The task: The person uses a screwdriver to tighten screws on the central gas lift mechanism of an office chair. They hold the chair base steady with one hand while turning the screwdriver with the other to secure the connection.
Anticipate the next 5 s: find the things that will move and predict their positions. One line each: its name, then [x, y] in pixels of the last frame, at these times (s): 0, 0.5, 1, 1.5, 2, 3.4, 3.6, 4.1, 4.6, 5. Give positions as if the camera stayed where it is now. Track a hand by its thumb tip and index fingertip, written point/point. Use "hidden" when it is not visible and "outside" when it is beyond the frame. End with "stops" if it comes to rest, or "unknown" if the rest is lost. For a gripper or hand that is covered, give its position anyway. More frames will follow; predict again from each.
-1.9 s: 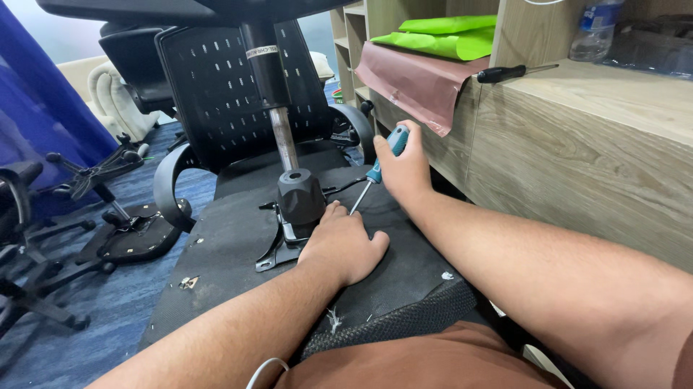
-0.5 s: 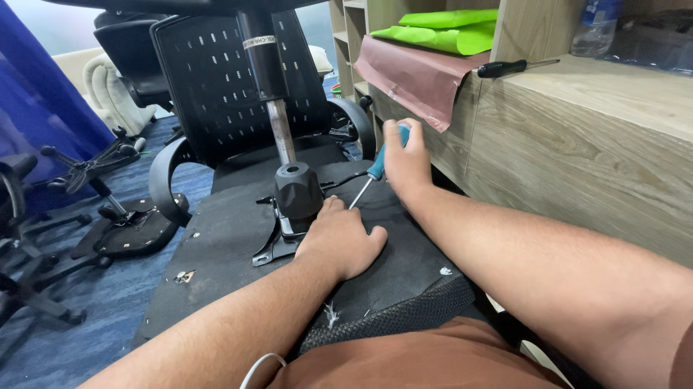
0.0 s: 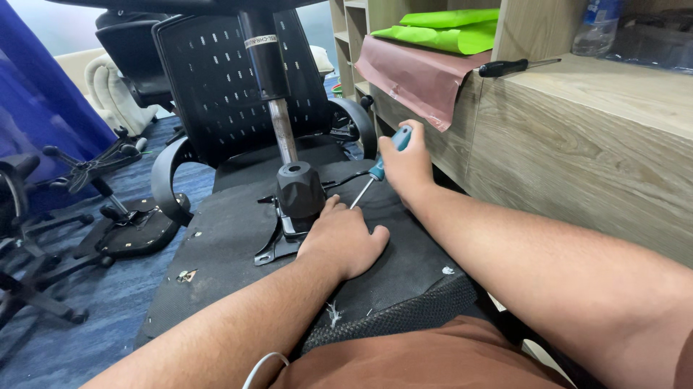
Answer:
right hand: [384, 138]/[401, 123] [403, 134]/[398, 122] [402, 136]/[399, 127] [397, 131]/[399, 134] [387, 129]/[403, 122] [396, 138]/[398, 120] [378, 126]/[401, 113] [384, 132]/[401, 109] [399, 133]/[399, 117] [400, 131]/[399, 121]

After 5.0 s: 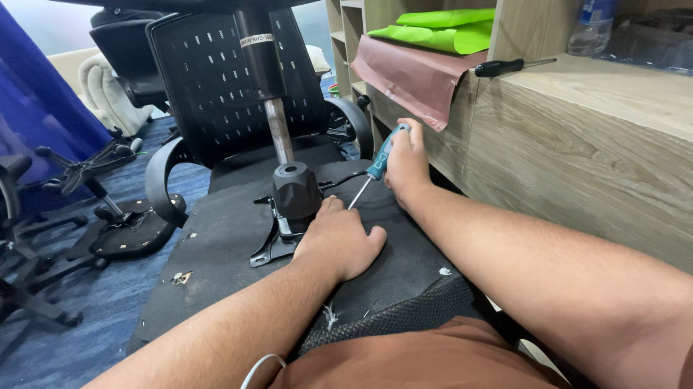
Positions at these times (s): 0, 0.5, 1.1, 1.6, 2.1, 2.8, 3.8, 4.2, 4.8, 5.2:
right hand: [397, 132]/[395, 121] [392, 140]/[395, 126] [383, 132]/[395, 118] [398, 132]/[395, 125] [395, 133]/[395, 130] [395, 132]/[399, 122] [392, 126]/[395, 119] [392, 122]/[395, 121] [384, 130]/[395, 119] [385, 137]/[396, 120]

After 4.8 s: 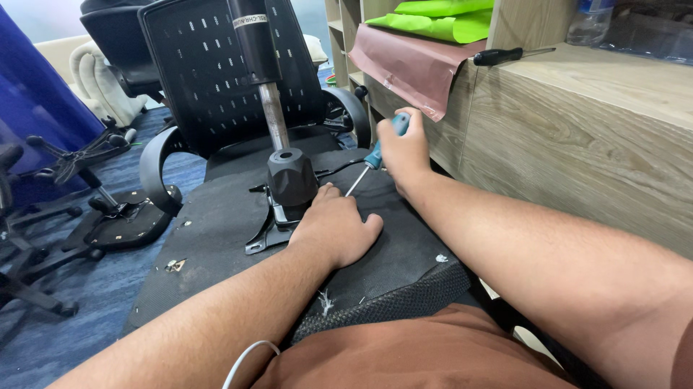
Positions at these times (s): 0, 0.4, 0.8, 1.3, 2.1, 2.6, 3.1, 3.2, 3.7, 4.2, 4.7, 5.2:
right hand: [384, 118]/[394, 108] [384, 125]/[395, 108] [374, 119]/[395, 108] [380, 127]/[397, 117] [380, 120]/[398, 110] [403, 122]/[398, 115] [394, 125]/[396, 108] [385, 114]/[395, 105] [373, 116]/[393, 97] [392, 119]/[398, 104] [391, 124]/[390, 102] [373, 115]/[389, 110]

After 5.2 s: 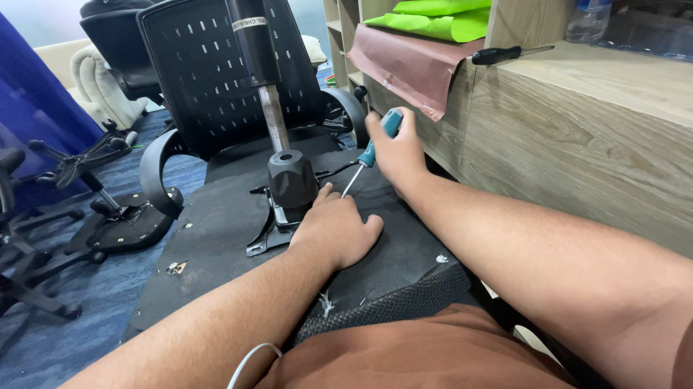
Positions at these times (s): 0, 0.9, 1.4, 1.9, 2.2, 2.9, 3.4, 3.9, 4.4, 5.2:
right hand: [372, 116]/[388, 111] [376, 117]/[393, 107] [385, 122]/[395, 109] [395, 121]/[390, 103] [376, 124]/[397, 105] [376, 119]/[394, 102] [376, 119]/[395, 101] [384, 122]/[394, 116] [395, 121]/[390, 109] [392, 115]/[392, 104]

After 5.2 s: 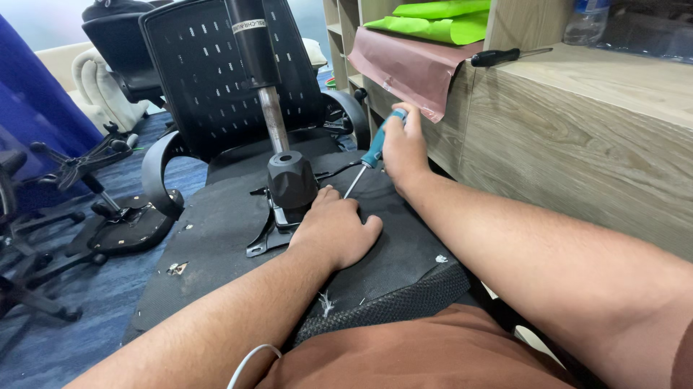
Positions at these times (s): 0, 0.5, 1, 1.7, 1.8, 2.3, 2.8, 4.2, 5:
right hand: [391, 115]/[392, 104] [390, 127]/[390, 107] [376, 111]/[390, 101] [387, 126]/[391, 108] [376, 119]/[390, 107] [375, 123]/[394, 113] [389, 120]/[394, 111] [390, 120]/[394, 118] [384, 114]/[393, 111]

